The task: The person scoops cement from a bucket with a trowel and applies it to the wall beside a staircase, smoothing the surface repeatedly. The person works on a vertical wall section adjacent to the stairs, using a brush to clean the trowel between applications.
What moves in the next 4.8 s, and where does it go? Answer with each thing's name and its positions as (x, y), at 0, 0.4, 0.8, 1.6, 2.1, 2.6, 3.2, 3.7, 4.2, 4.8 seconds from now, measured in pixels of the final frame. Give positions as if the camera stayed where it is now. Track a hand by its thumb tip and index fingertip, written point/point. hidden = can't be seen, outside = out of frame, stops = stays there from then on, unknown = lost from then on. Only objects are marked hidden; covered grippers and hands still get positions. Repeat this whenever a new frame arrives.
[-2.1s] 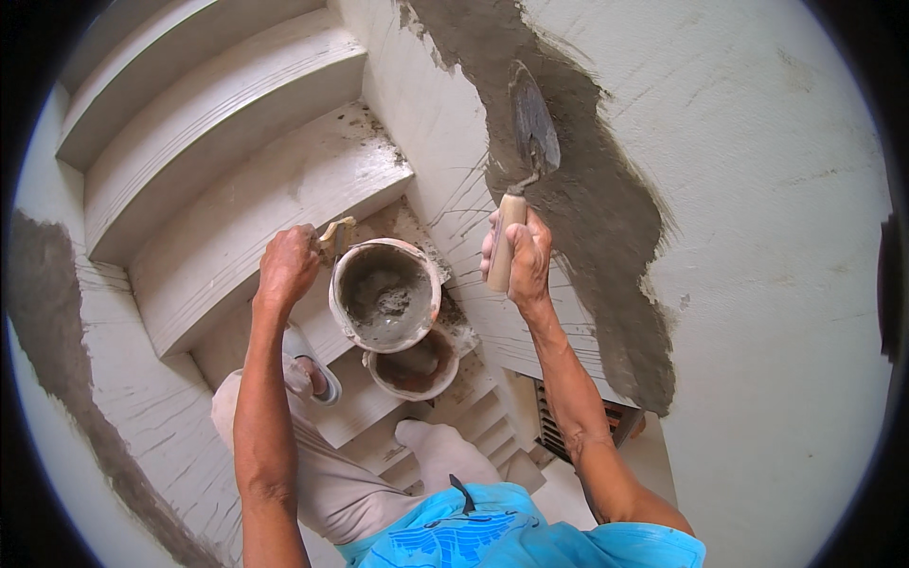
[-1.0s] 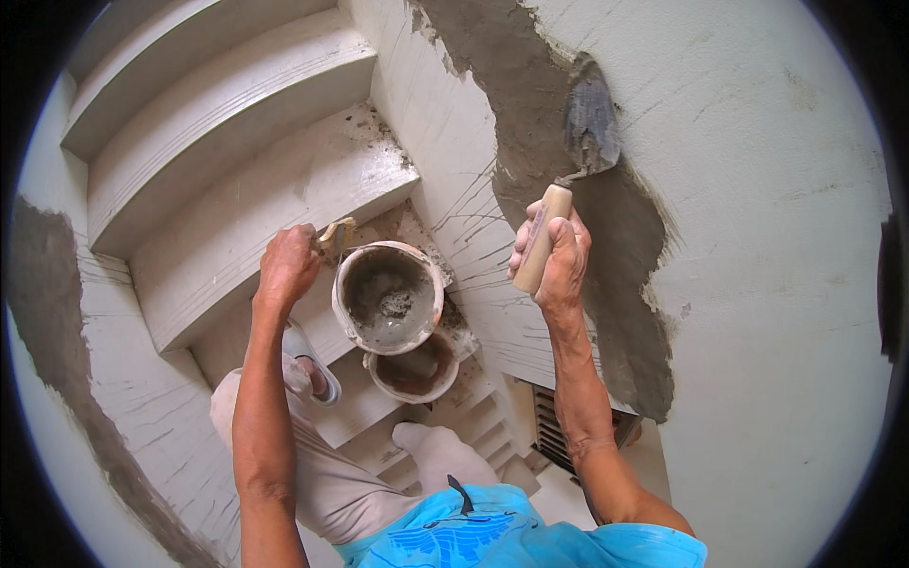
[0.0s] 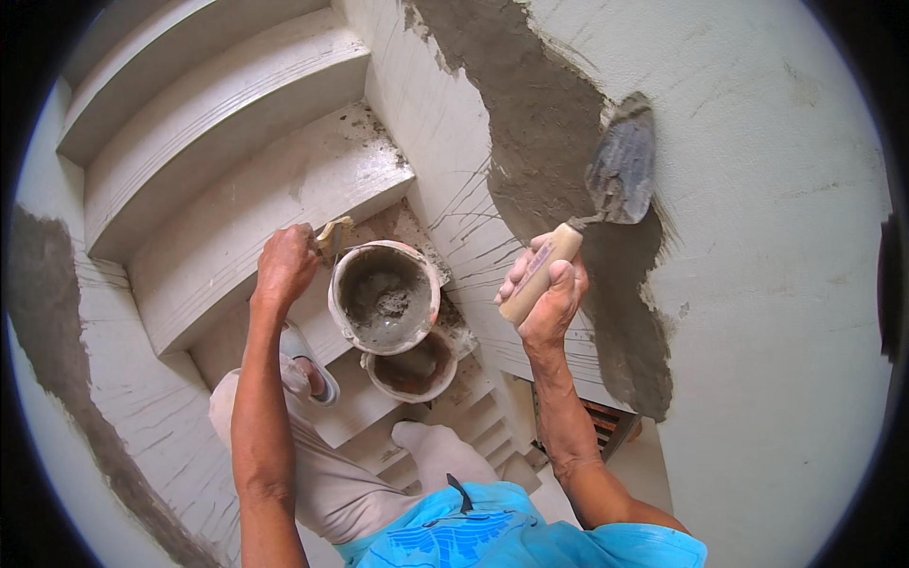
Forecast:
pointed steel trowel with wooden handle: (611, 204) (592, 173) (577, 157) (547, 160) (565, 168) (543, 173) (568, 185) (579, 203) (556, 184) (559, 182)
right hand: (565, 252)/(531, 241) (561, 229)/(528, 225) (545, 213)/(520, 214) (525, 211)/(506, 214) (535, 221)/(513, 222) (515, 229)/(498, 230) (537, 246)/(516, 243) (543, 260)/(517, 257) (526, 243)/(506, 239) (527, 236)/(505, 232)

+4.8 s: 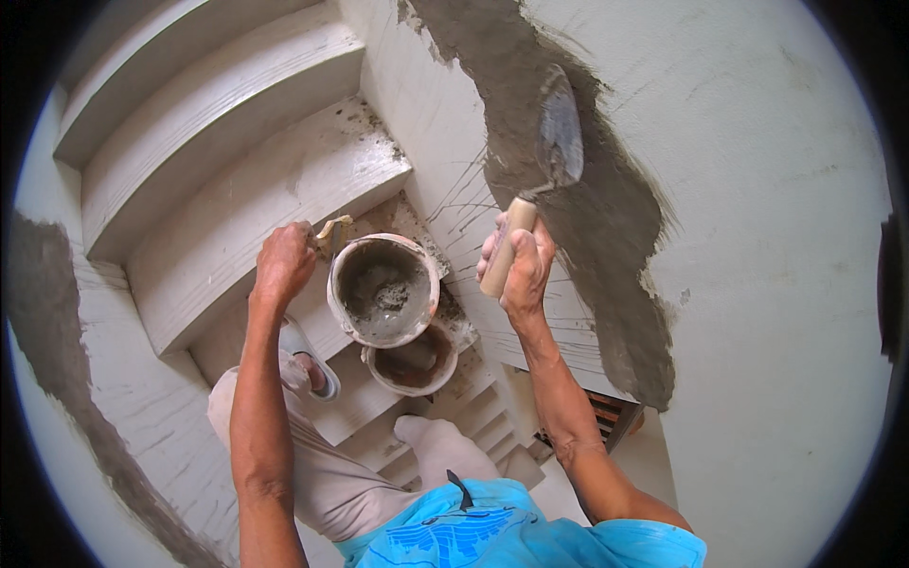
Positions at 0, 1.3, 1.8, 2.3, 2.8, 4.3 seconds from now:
pointed steel trowel with wooden handle: (555, 169) (549, 158) (559, 172) (559, 194) (577, 187) (576, 198)
right hand: (524, 224)/(502, 220) (520, 211)/(500, 212) (532, 229)/(505, 228) (526, 250)/(501, 244) (544, 236)/(515, 229) (545, 250)/(523, 246)

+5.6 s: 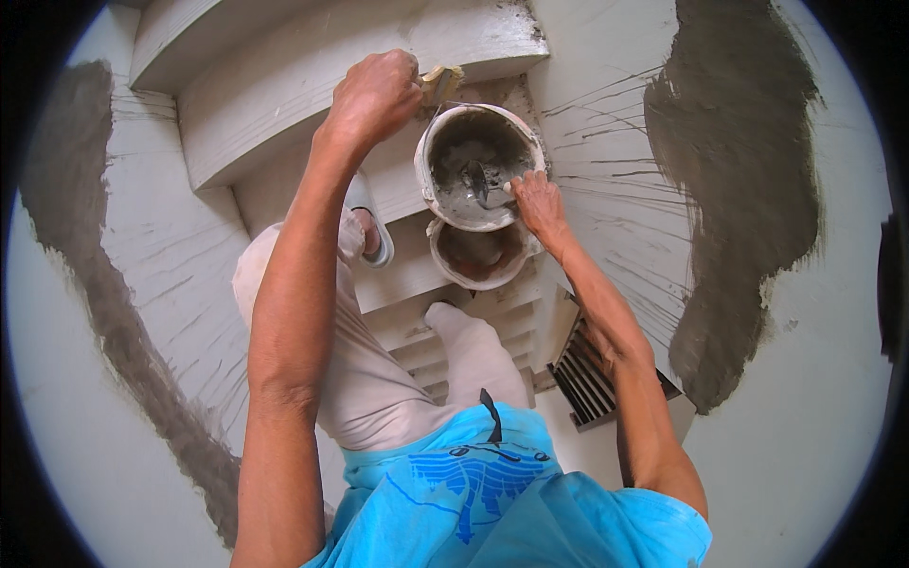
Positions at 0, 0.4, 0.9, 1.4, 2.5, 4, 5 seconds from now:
pointed steel trowel with wooden handle: (481, 187) (479, 193) (473, 194) (484, 188) (479, 189) (506, 201) (517, 210)
small yellowish paintbrush: (433, 82) (430, 81) (426, 80) (427, 78) (431, 75) (413, 73) (426, 68)
left hand: (404, 84)/(403, 82) (399, 85)/(399, 80) (398, 83)/(397, 80) (396, 86)/(392, 88) (396, 89)/(399, 86) (379, 80)/(382, 78) (391, 77)/(395, 77)
right hand: (521, 193)/(521, 189) (516, 192)/(515, 188) (509, 189)/(508, 188) (513, 188)/(508, 181) (506, 191)/(511, 190) (505, 260)/(522, 234) (506, 254)/(519, 231)

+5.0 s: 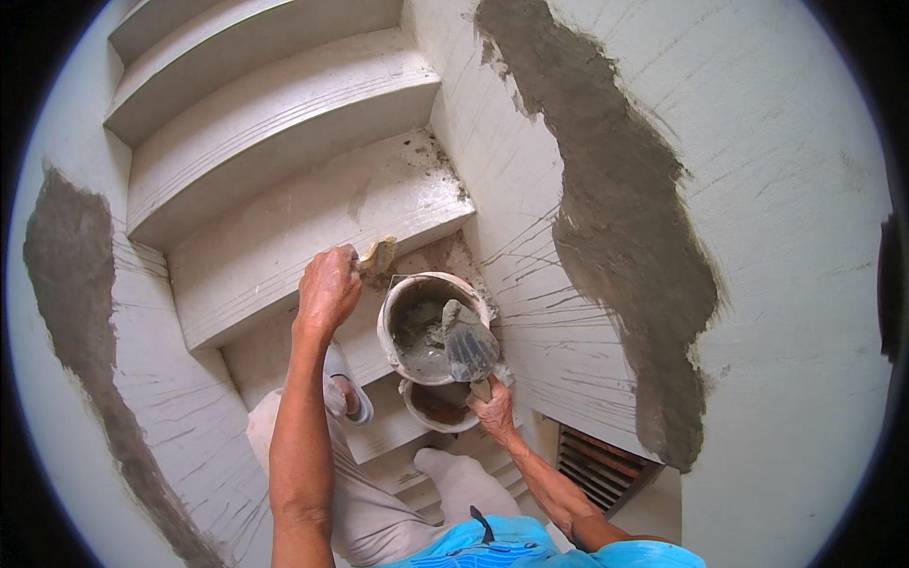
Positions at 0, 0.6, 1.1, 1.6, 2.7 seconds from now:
pointed steel trowel with wooden handle: (472, 358) (503, 270) (539, 162) (543, 139) (542, 137)
right hand: (469, 397)/(477, 375) (488, 326)/(495, 313) (514, 219)/(513, 213) (517, 190)/(510, 177) (524, 186)/(513, 175)

